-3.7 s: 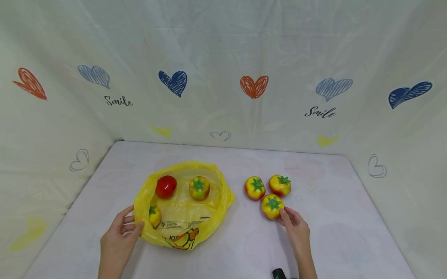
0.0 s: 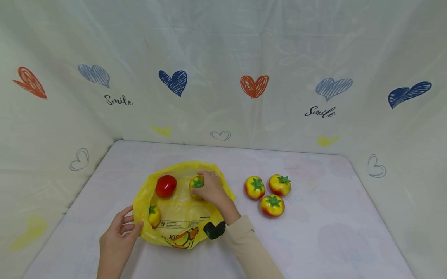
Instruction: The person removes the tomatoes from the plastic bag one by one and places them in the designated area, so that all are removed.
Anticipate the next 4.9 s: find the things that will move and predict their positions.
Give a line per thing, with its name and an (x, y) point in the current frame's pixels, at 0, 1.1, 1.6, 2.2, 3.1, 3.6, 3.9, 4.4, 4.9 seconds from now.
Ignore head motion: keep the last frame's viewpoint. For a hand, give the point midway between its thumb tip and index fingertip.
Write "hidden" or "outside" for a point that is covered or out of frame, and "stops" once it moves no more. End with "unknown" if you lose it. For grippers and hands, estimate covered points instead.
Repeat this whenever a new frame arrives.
yellow-red toy tomato: (199, 187) (194, 192) (194, 199) (196, 209) (208, 211) (237, 209) (260, 204) (287, 196) (293, 195)
right hand: (191, 182) (187, 193) (187, 202) (187, 213) (199, 211) (232, 208) (257, 203) (285, 193) (292, 192)

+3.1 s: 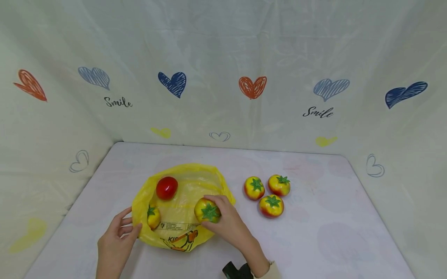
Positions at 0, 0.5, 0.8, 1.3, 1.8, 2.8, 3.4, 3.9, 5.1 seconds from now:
yellow-red toy tomato: (207, 212) (237, 209) (260, 204) (286, 196) (292, 195) (291, 209) stops
right hand: (199, 211) (232, 208) (256, 203) (285, 193) (292, 192) (292, 207) (293, 207) (294, 206) (297, 211)

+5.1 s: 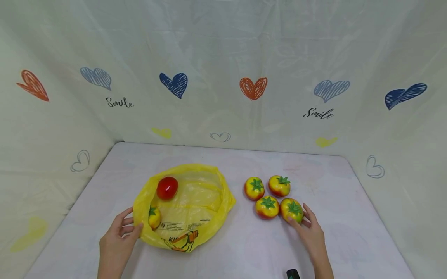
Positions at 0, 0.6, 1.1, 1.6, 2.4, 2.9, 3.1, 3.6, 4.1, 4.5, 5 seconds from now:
right hand: (297, 212) (299, 219) (287, 221) (251, 211) (205, 194) (182, 194) (173, 198) (156, 213) (149, 214) (144, 214) (144, 217)

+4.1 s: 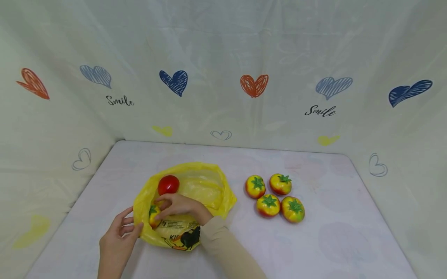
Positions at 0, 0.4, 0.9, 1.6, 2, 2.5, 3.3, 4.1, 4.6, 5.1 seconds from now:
yellow-red toy tomato: (154, 215) (154, 214) (155, 212) (156, 212) (160, 213) (169, 215) (187, 219) (220, 213) (244, 212) (250, 214)
right hand: (149, 212) (145, 212) (145, 215) (147, 214) (153, 215) (165, 216) (182, 220) (218, 213) (243, 213) (251, 214)

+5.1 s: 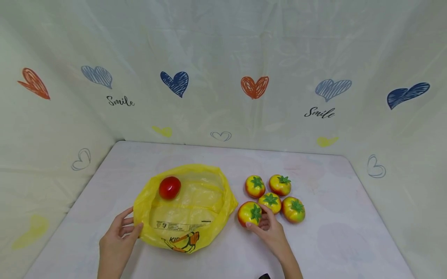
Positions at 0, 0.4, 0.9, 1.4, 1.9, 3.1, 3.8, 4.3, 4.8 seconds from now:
right hand: (250, 215) (252, 215) (251, 213) (251, 212) (252, 212) (252, 216) (253, 218) (243, 210) (218, 199)

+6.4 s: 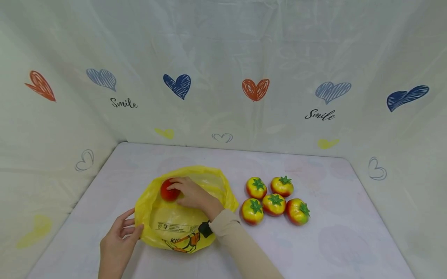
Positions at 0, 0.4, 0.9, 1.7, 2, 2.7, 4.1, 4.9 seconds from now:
yellow-red toy tomato: (170, 190) (169, 190) (169, 191) (174, 194) (177, 198) (186, 203) (233, 221) (273, 229)
right hand: (169, 196) (167, 191) (163, 190) (169, 195) (173, 199) (182, 204) (237, 220) (280, 231)

